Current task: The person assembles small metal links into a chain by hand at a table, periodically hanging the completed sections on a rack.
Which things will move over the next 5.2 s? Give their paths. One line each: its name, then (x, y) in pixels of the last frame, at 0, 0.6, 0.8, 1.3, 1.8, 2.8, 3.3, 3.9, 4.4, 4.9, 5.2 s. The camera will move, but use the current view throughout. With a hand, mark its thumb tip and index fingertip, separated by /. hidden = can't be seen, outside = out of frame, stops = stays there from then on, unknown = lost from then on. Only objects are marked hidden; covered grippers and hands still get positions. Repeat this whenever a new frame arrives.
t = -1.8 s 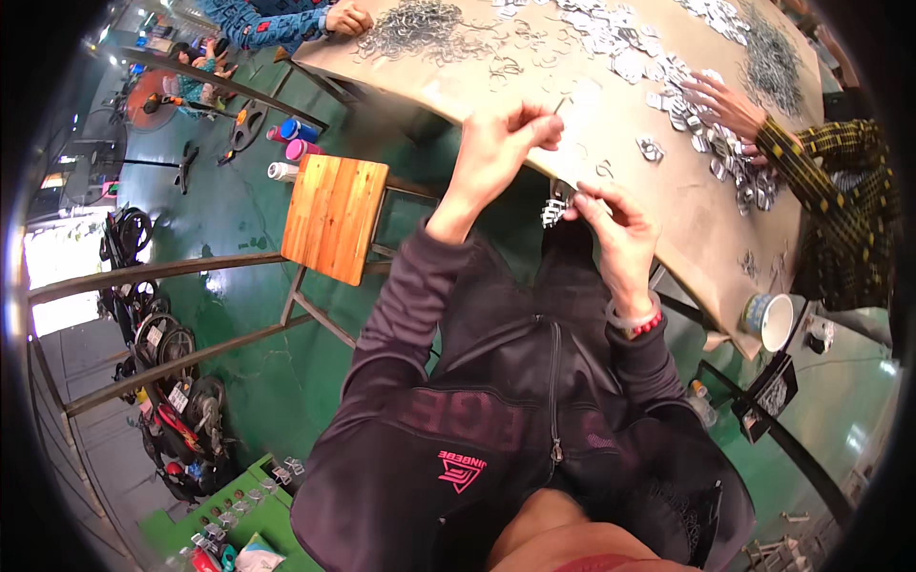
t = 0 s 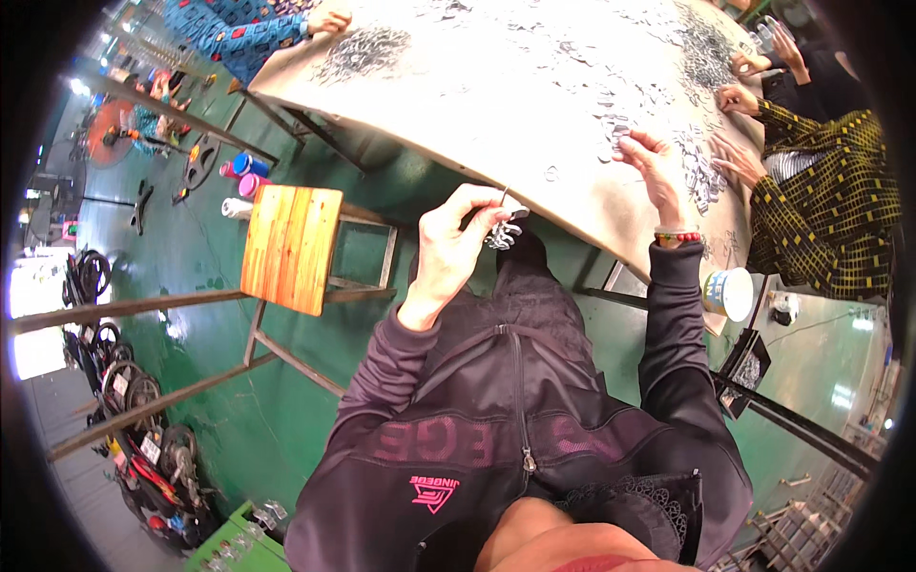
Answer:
chain of metal links: (504, 230) (494, 245) (489, 243) (473, 206) (481, 219) (514, 247) (499, 215) (476, 252) (481, 234) (465, 210) (480, 219)
flat metal buckle: (620, 136) (511, 185) (512, 185) (484, 198) (483, 218) hidden hidden hidden hidden hidden hidden
flat metal buckle: hidden hidden hidden hidden hidden hidden hidden (622, 150) (487, 195) (481, 210) hidden
left hand: (500, 210)/(503, 202) (507, 221)/(504, 210) (498, 215)/(496, 205) (450, 179)/(446, 164) (440, 78)/(435, 77) (501, 216)/(496, 209) (490, 210)/(493, 201) (485, 218)/(485, 210) (482, 218)/(478, 210) (432, 113)/(432, 112) (435, 64)/(433, 63)
right hand: (625, 138)/(621, 133) (524, 197)/(513, 177) (523, 197)/(513, 171) (501, 204)/(495, 185) (497, 228)/(490, 211) (514, 223)/(509, 208) (602, 152)/(601, 141) (625, 151)/(623, 138) (507, 204)/(504, 183) (493, 217)/(490, 205) (497, 236)/(493, 227)

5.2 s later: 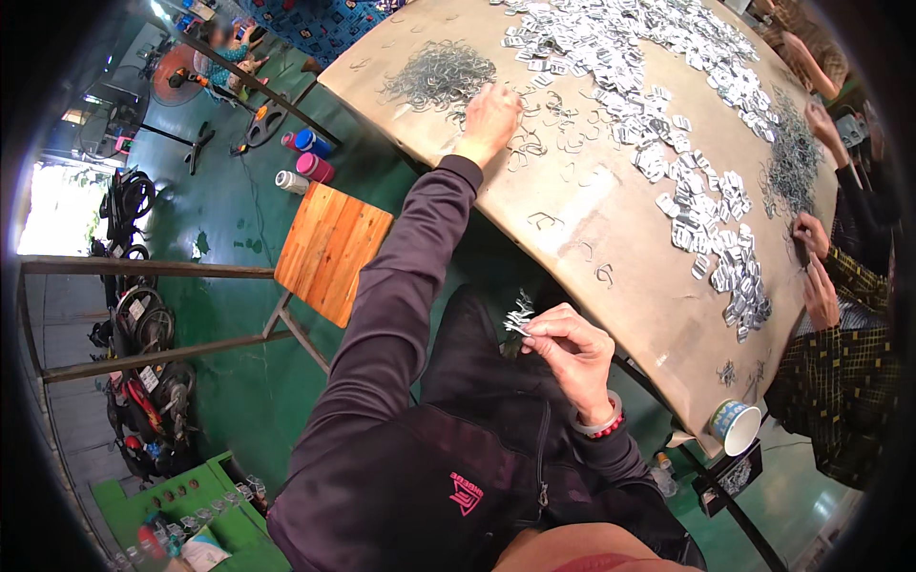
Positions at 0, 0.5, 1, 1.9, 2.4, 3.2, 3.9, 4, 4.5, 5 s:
chain of metal links: (520, 316) (528, 331) (512, 343) (526, 334) (531, 360) (520, 339) (515, 305) (509, 304) (509, 355) (527, 323)
thin wire hook: hidden (528, 195) (537, 254) (526, 317) (533, 324) hidden hidden hidden hidden hidden
left hand: (518, 107)/(516, 104) (525, 186)/(525, 154) (534, 269)/(537, 263) (515, 338)/(513, 332) (523, 338)/(528, 332) (527, 323)/(525, 315) (523, 132)/(511, 141) (530, 119)/(515, 120) (530, 146)/(541, 141) (555, 111)/(550, 107)
right hand: (531, 336)/(529, 329) (553, 323)/(558, 299) (538, 343)/(539, 327) (543, 348)/(544, 333) (669, 284)/(674, 285) (554, 314)/(554, 293) (526, 332)/(522, 319) (517, 341)/(510, 329) (517, 358)/(513, 351) (526, 358)/(521, 350)

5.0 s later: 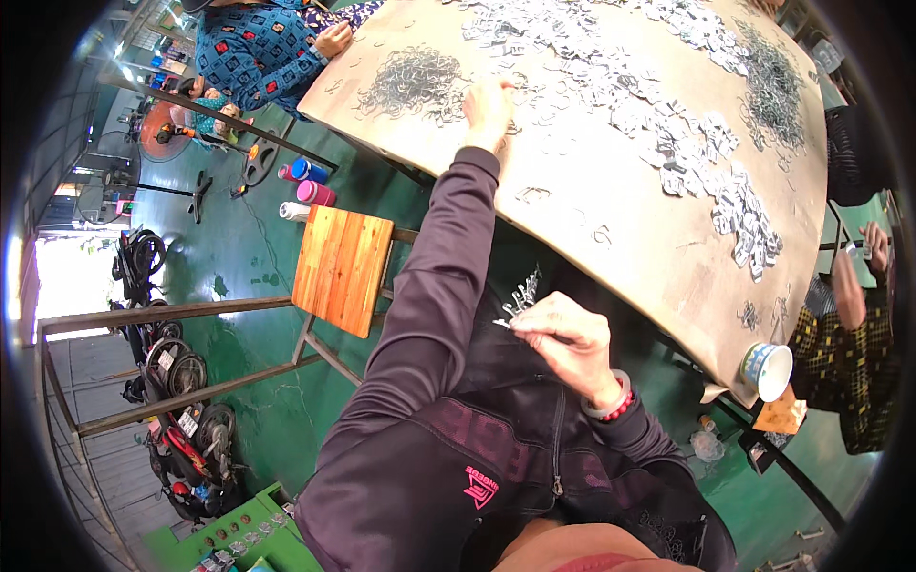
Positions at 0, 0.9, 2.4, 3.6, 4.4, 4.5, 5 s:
chain of metal links: (521, 297) (523, 285) (533, 291) (511, 286) (494, 298) (513, 295) (514, 315)
thin wire hook: hidden hidden hidden hidden hidden (519, 264) (496, 274)
left hand: (520, 93)/(515, 91) (513, 232)/(515, 222) (476, 270)/(478, 264) (493, 99)/(493, 92) (491, 217)/(493, 208) (506, 272)/(503, 260) (495, 285)/(495, 282)
right hand: (527, 333)/(519, 324) (557, 266)/(557, 252) (626, 151)/(616, 143) (524, 297)/(519, 286) (535, 275)/(534, 257) (538, 274)/(538, 255) (554, 273)/(543, 255)

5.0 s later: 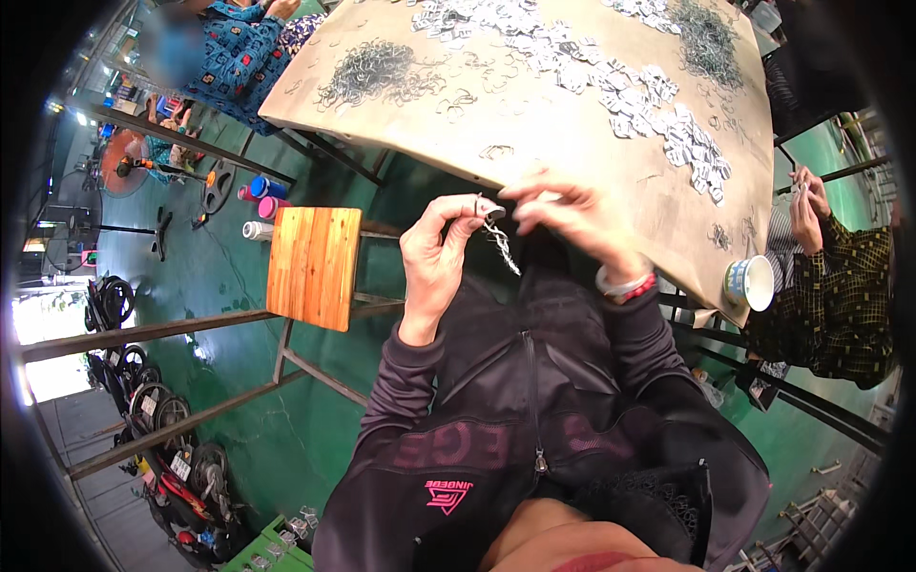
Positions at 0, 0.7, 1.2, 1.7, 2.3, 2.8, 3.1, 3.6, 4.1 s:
chain of metal links: (499, 240) (484, 219) (482, 246) (476, 220) (490, 239) (475, 231) (479, 212) (482, 213) (485, 230)
flat metal buckle: hidden (542, 126) (475, 190) hidden hidden hidden hidden hidden hidden
flat metal buckle: hidden hidden hidden hidden hidden hidden hidden (634, 130) (548, 133)
thin wire hook: hidden hidden hidden hidden hidden (481, 168) (468, 175) (448, 187) (483, 189)
left hand: (477, 214)/(477, 210) (473, 209)/(470, 206) (486, 218)/(479, 210) (446, 97)/(442, 96) (445, 112)/(449, 112) (471, 177)/(472, 167) (451, 180)/(451, 172) (451, 194)/(449, 184) (481, 199)/(478, 187)
right hand: (530, 198)/(517, 184) (562, 121)/(548, 111) (495, 198)/(486, 177) (504, 217)/(497, 205) (514, 186)/(510, 170) (507, 177)/(503, 154) (501, 186)/(486, 174) (629, 131)/(627, 123) (558, 137)/(553, 124)

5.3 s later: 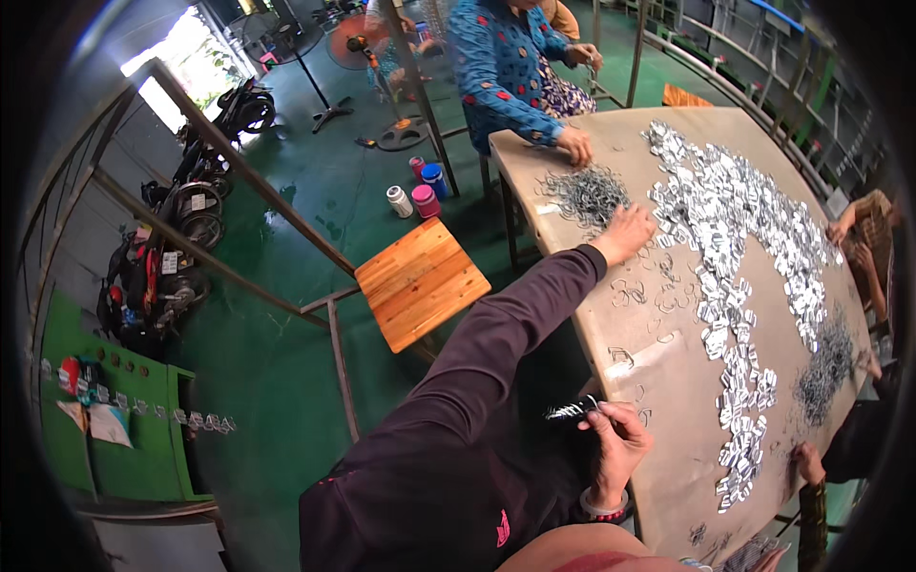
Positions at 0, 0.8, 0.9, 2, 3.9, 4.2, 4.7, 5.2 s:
chain of metal links: (571, 410) (600, 409) (599, 409) (583, 409) (289, 396) (342, 384) (494, 400) (545, 376)
flat metal buckle: hidden hidden hidden (731, 375) (574, 274) (538, 290) (483, 315) (548, 372)
left hand: (640, 237)/(646, 232) (606, 409)/(606, 401) (606, 410)/(606, 402) (615, 369)/(620, 362) (115, 205)/(121, 180) (184, 200)/(175, 172) (476, 339)/(474, 326) (531, 344)/(540, 323)
right hand: (593, 413)/(600, 405) (624, 405)/(632, 397) (624, 406)/(631, 397) (731, 374)/(744, 383) (591, 289)/(592, 256) (402, 290)/(400, 249) (495, 336)/(501, 305) (557, 386)/(560, 375)

